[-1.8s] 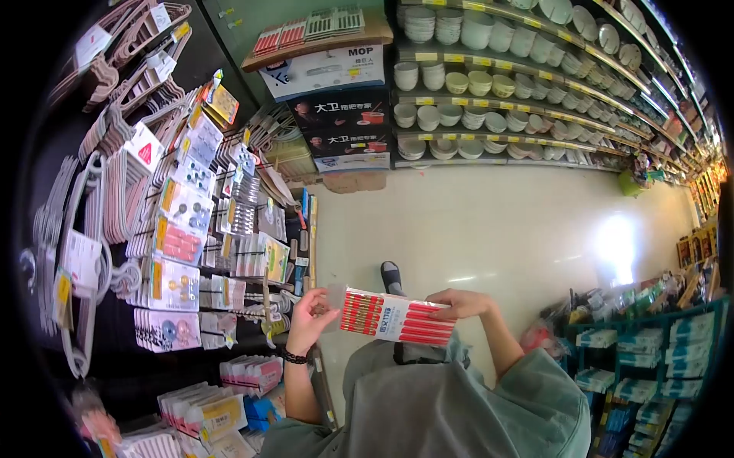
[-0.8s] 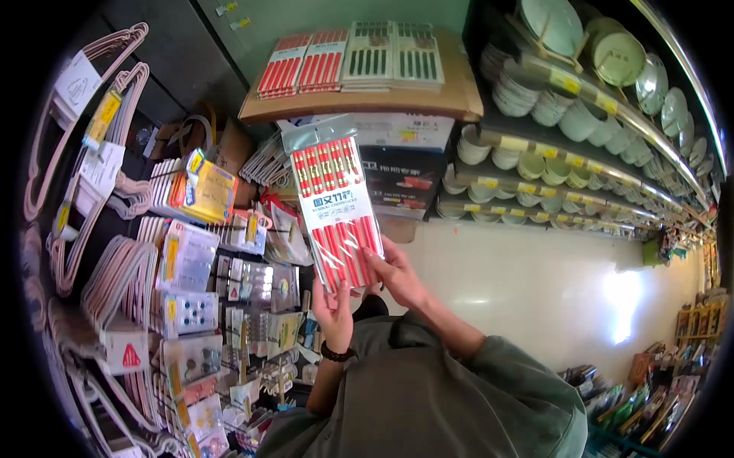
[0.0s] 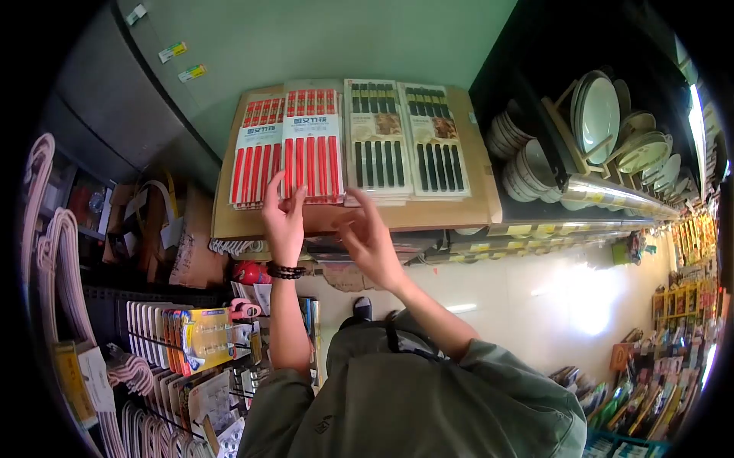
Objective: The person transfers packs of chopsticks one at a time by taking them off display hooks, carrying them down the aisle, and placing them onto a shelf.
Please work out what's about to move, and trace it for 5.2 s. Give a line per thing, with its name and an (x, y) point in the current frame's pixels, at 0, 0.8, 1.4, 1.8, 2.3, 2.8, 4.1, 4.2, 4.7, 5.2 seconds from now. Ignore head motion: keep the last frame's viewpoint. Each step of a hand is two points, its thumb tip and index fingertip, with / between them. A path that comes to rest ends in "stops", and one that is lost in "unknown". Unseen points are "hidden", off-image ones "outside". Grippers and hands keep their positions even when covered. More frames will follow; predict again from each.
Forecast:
red chopsticks pack: (312, 143) (381, 145) (535, 403) hidden hidden hidden hidden hidden hidden hidden
left hand: (301, 186)/(286, 170) (340, 177)/(331, 158) (514, 392)/(520, 383) (517, 453)/(520, 452) outside outside outside unknown
right hand: (343, 228)/(351, 190) (394, 278)/(395, 254) (530, 404)/(536, 393) outside/(550, 454) outside outside outside unknown

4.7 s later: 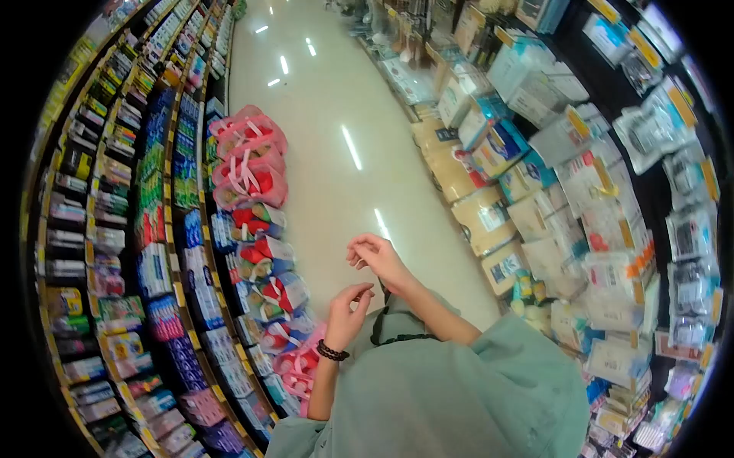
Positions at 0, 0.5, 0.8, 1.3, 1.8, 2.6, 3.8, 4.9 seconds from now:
left hand: (368, 296)/(372, 287) (325, 148)/(330, 144) (301, 89)/(306, 88) (299, 25)/(302, 23) outside outside outside outside
right hand: (356, 248)/(350, 251) (327, 112)/(322, 116) (309, 65)/(305, 67) (306, 18)/(303, 20) outside outside outside outside

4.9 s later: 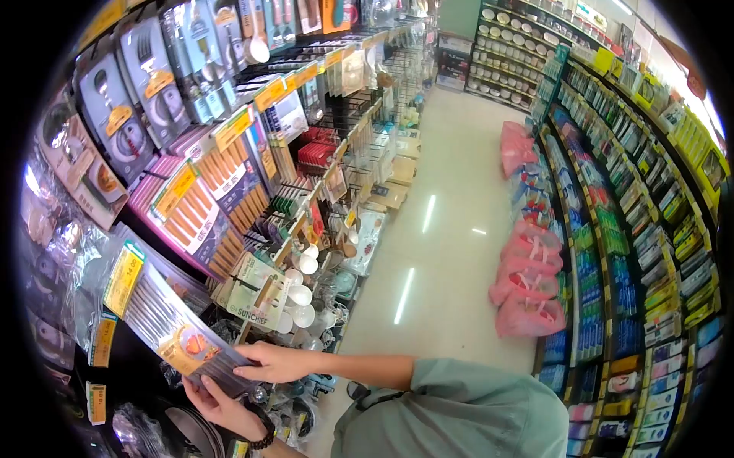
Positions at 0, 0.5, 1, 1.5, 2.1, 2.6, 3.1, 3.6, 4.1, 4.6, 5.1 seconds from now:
stainless steel chopsticks pack: (174, 326) (344, 330) (482, 229) (508, 152) (500, 114) (493, 90) (483, 72) (479, 66) (474, 51) (471, 49) (470, 45)
left hand: (202, 379)/(186, 372) (334, 387)/(306, 386) (448, 287)/(434, 273) (488, 184)/(486, 180) (487, 133)/(486, 133) (483, 106)/(481, 107) (476, 84)/(476, 85) (472, 77)/(471, 79) (468, 61)/(467, 61) (467, 56)/(467, 58) (467, 52)/(467, 53)
right hand: (236, 371)/(221, 362) (371, 374)/(352, 368) (467, 281)/(456, 278) (504, 185)/(498, 188) (495, 139)/(489, 142) (492, 108)/(488, 110) (485, 86)/(482, 89) (481, 77)/(478, 79) (475, 61)/(472, 63) (473, 58)/(471, 60) (472, 53)/(471, 55)

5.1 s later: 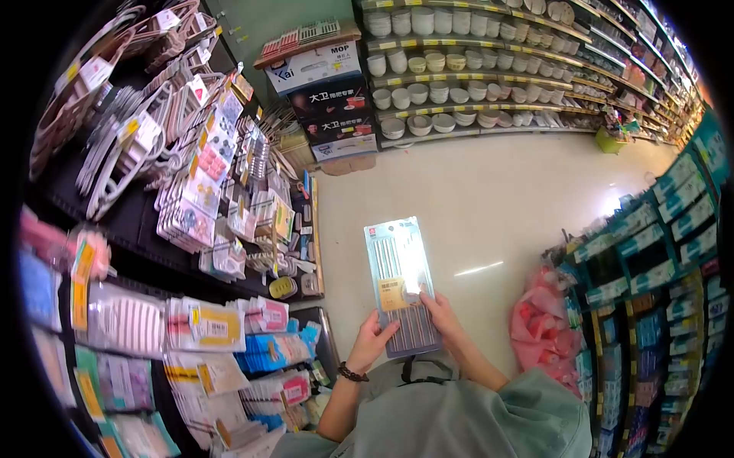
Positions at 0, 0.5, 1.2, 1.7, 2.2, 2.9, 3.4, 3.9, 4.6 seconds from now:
stainless steel chopsticks pack: (403, 286) (364, 135) (339, 47) (336, 15) (332, 20) (330, 22) (330, 23) (348, 20) (344, 22)
left hand: (397, 323)/(396, 308) (362, 165)/(362, 160) (320, 61)/(322, 61) (287, 39)/(279, 34) (279, 47)/(275, 39) (276, 48)/(272, 40) (276, 46)/(269, 39) (260, 49)/(258, 51) (296, 45)/(298, 43)
right hand: (422, 293)/(413, 290) (378, 144)/(372, 150) (348, 47)/(345, 53) (341, 12)/(335, 15) (338, 16)/(335, 19) (335, 18)/(333, 22) (336, 18)/(333, 22) (351, 15)/(352, 20) (346, 23)/(347, 19)

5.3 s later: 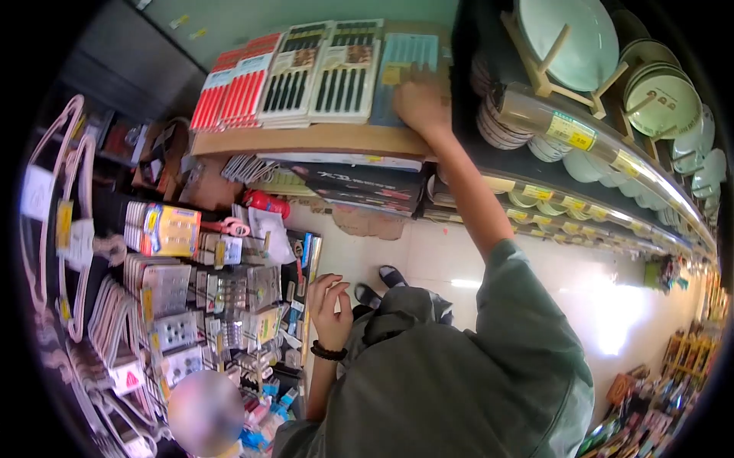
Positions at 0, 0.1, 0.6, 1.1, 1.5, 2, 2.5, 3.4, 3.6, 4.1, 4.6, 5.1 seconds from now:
stainless steel chopsticks pack: (405, 78) (403, 78) (400, 92) hidden hidden hidden hidden hidden hidden hidden hidden hidden
left hand: (340, 291)/(344, 287) (337, 308)/(340, 303) (345, 422)/(344, 420) outside outside outside outside outside outside outside outside outside
right hand: (401, 89)/(405, 71) (399, 93)/(401, 75) (386, 130)/(380, 111) outside outside outside outside outside outside outside stops

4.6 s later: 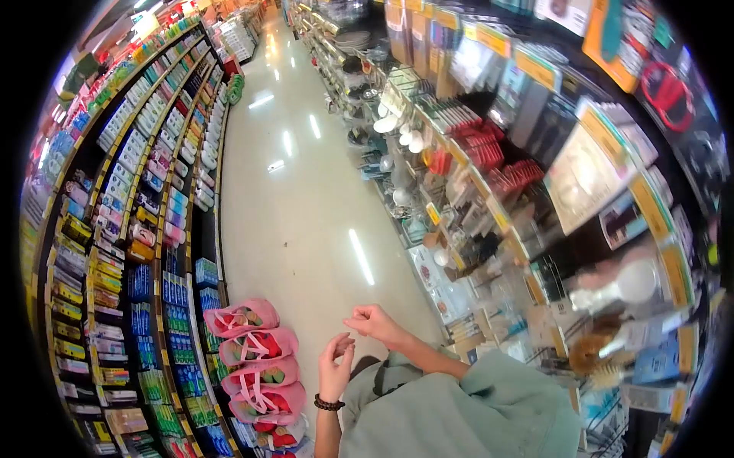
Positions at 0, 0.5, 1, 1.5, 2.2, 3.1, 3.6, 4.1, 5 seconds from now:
stainless steel chopsticks pack: hidden (391, 24) (391, 24) (391, 24) (378, 23) (283, 72) (243, 140) (202, 211) (207, 445)
left hand: (352, 349)/(348, 336) (319, 209)/(321, 203) (319, 102)/(321, 95) (375, 34)/(370, 21) (368, 29)/(367, 12) (260, 76)/(291, 71) (247, 125)/(244, 146) (229, 191)/(221, 217) (201, 410)/(221, 436)
right hand: (345, 321)/(364, 325) (328, 187)/(335, 196) (343, 90)/(340, 90) (379, 43)/(389, 42) (363, 41)/(369, 40) (266, 79)/(276, 73) (234, 127)/(234, 138) (201, 184)/(187, 200) (183, 412)/(188, 445)

